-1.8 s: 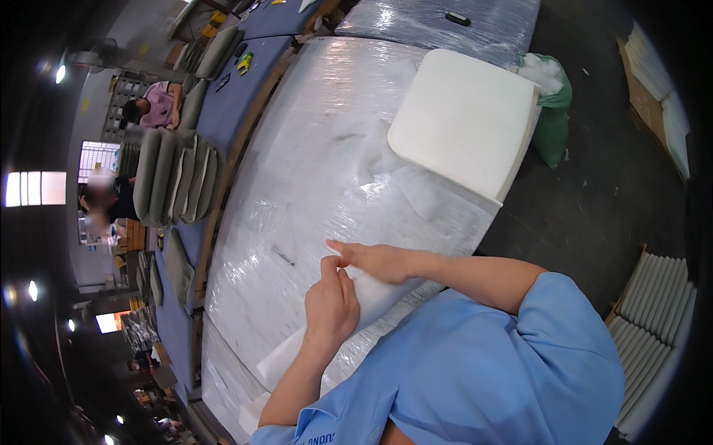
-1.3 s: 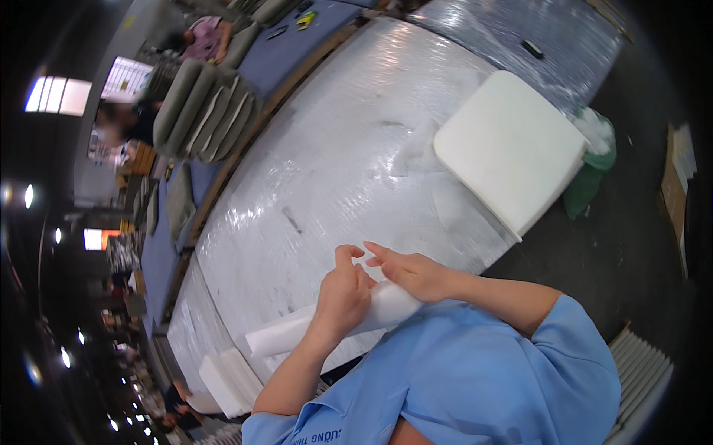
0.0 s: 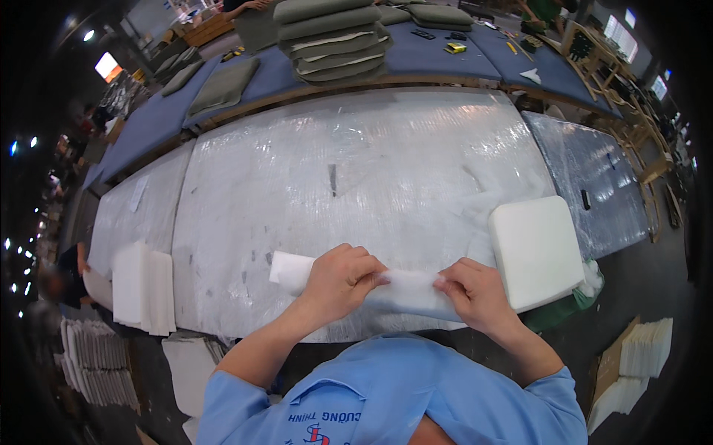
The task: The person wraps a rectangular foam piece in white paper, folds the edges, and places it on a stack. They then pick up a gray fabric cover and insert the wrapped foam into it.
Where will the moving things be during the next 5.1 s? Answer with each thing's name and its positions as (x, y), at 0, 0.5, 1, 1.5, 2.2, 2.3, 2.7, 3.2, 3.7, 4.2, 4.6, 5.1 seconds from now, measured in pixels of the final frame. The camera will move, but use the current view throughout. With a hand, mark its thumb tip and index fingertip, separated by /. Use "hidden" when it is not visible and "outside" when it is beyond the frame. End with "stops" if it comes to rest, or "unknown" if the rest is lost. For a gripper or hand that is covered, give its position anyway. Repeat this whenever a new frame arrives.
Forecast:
white foam cushion with thin white wrapping: (385, 294) (377, 299) (364, 292) (368, 302) (362, 305) (364, 305) (358, 303) (361, 302) (376, 299) (374, 311) (375, 309) (380, 304)
left hand: (382, 282)/(380, 274) (390, 275)/(382, 273) (327, 284)/(336, 270) (329, 278)/(333, 271) (318, 272)/(323, 273) (321, 269)/(326, 273) (298, 259)/(300, 253) (330, 316)/(335, 300) (335, 310)/(340, 295) (334, 319)/(337, 305) (341, 316)/(342, 296) (346, 310)/(346, 289)
right hand: (439, 285)/(445, 281) (399, 290)/(414, 281) (402, 275)/(418, 275) (354, 278)/(367, 281) (326, 287)/(340, 285) (330, 283)/(344, 285) (319, 278)/(337, 278) (308, 262)/(334, 267) (307, 250)/(331, 268) (311, 274)/(332, 286) (331, 265)/(355, 273) (356, 278)/(368, 277)

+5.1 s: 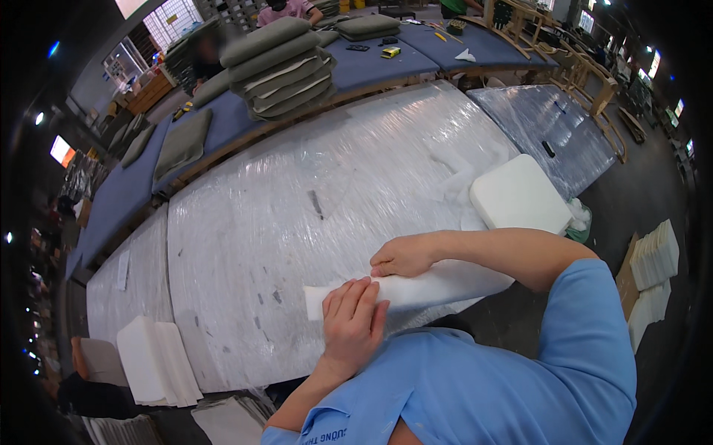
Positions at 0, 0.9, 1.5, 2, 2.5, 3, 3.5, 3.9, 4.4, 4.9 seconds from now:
white foam cushion with thin white wrapping: (412, 291) (423, 288) (418, 280) (427, 276) (424, 268) (430, 260) (435, 257) (430, 260) (425, 279) (384, 272)
left hand: (386, 305)/(380, 284) (435, 297)/(407, 257) (416, 259)/(395, 253) (416, 252)/(398, 243) (454, 243)/(431, 223) (451, 238)/(431, 221) (448, 241)/(425, 218) (466, 242)/(435, 218) (444, 252)/(436, 259) (415, 269)/(359, 230)
right hand: (380, 277)/(388, 275) (396, 272)/(402, 278) (406, 244)/(417, 259) (424, 258)/(430, 274) (442, 233)/(447, 250) (463, 240)/(465, 247) (457, 241)/(454, 244) (436, 248)/(434, 252) (474, 277)/(455, 266) (422, 311)/(413, 293)

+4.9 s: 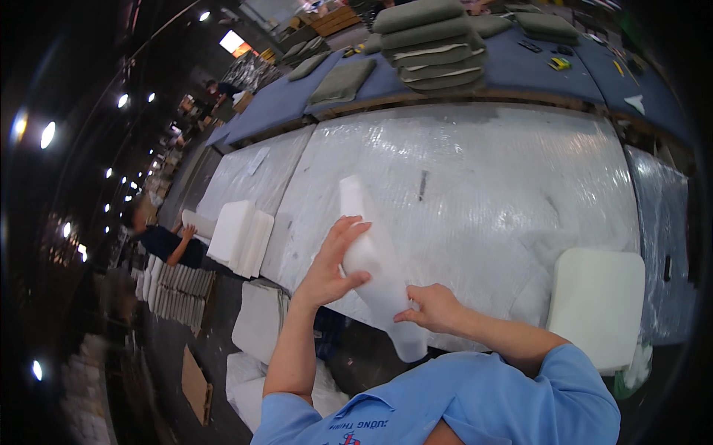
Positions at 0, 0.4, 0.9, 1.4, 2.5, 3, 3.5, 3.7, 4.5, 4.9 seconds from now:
white foam cushion with thin white wrapping: (377, 269) (349, 262) (333, 263) (331, 269) (337, 255) (335, 268) (334, 275) (348, 280) (394, 263) (429, 278)
left hand: (372, 280)/(367, 228) (336, 308)/(336, 235) (322, 243)/(326, 232) (294, 245)/(325, 229) (301, 248)/(324, 228) (270, 232)/(272, 225) (254, 246)/(261, 245) (267, 251)/(279, 250) (381, 277)/(388, 226) (365, 293)/(356, 250)
right hand: (397, 320)/(408, 303) (365, 320)/(383, 301) (324, 266)/(345, 258) (307, 235)/(326, 236) (313, 272)/(319, 253) (423, 283)/(419, 265) (393, 291)/(384, 276) (412, 295)/(406, 277) (413, 285)/(418, 266) (393, 287)/(398, 267)

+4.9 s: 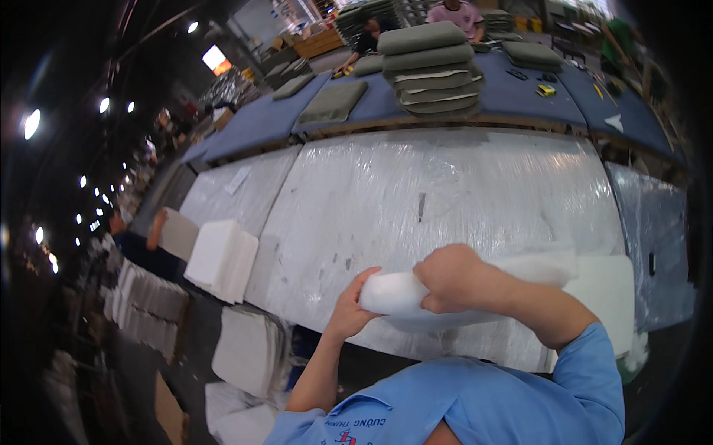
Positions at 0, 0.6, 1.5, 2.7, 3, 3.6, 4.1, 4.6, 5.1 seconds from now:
white foam cushion with thin white wrapping: (462, 291) (447, 305) (441, 316) (436, 310) (446, 308) (438, 320) (434, 318) (449, 306) (457, 318)
left hand: (391, 314)/(379, 269) (396, 308)/(405, 283) (407, 288)/(408, 291) (416, 330)/(407, 304) (424, 329)/(413, 302) (415, 339)/(418, 323) (418, 334)/(418, 320) (428, 319)/(429, 288) (421, 311)/(420, 309)
right hand: (432, 303)/(433, 283) (406, 321)/(412, 290) (400, 300)/(422, 302) (402, 285)/(427, 296) (418, 290)/(438, 298) (406, 289)/(419, 300) (417, 289)/(425, 292) (446, 283)/(454, 273) (446, 316)/(456, 307)

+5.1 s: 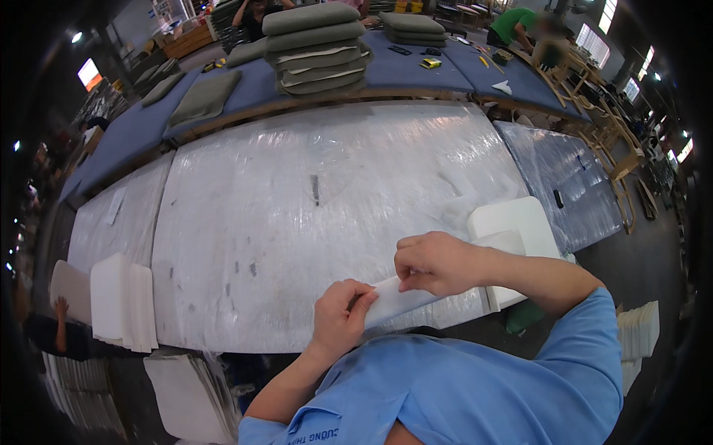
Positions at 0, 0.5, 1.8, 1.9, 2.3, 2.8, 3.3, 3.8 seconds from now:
white foam cushion with thin white wrapping: (414, 289) (419, 281) (419, 272) (421, 272) (420, 276) (415, 276) (411, 276) (422, 269)
left hand: (371, 295)/(369, 293) (394, 312)/(391, 285) (405, 287)/(378, 274) (404, 284)/(376, 280) (394, 276)/(378, 279) (400, 297)/(406, 274) (406, 292)/(399, 265) (401, 286)/(394, 248)
right hand: (404, 290)/(410, 278) (387, 272)/(393, 268) (414, 276)/(420, 264) (414, 274)/(420, 264) (403, 263)/(409, 257) (394, 261)/(397, 258) (409, 258)/(412, 247) (394, 253)/(409, 249)

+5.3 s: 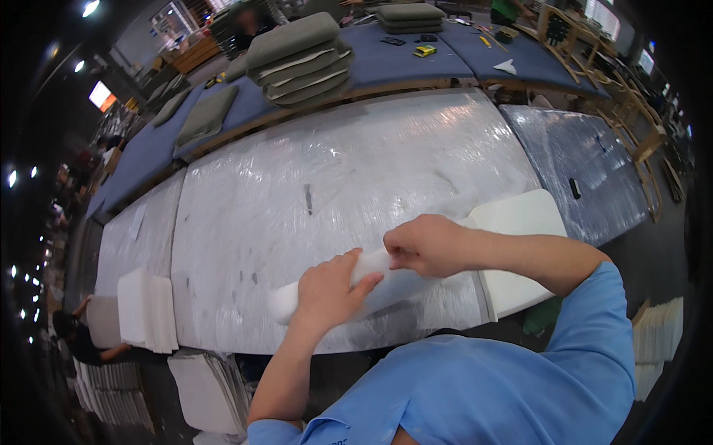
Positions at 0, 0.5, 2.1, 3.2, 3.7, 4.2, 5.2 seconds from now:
white foam cushion with thin white wrapping: (377, 280) (380, 288) (389, 273) (389, 286) (390, 296) (395, 311) (394, 308)
left hand: (378, 276)/(356, 254) (371, 263)/(358, 282) (417, 251)/(404, 234) (431, 274)/(429, 252) (444, 298)/(449, 265) (448, 306)/(456, 282) (447, 305)/(454, 284)
right hand: (395, 267)/(402, 254) (389, 260)/(401, 256) (428, 237)/(440, 228) (422, 249)/(432, 251) (424, 257)/(432, 261) (421, 269)/(432, 271) (436, 260)/(447, 258)

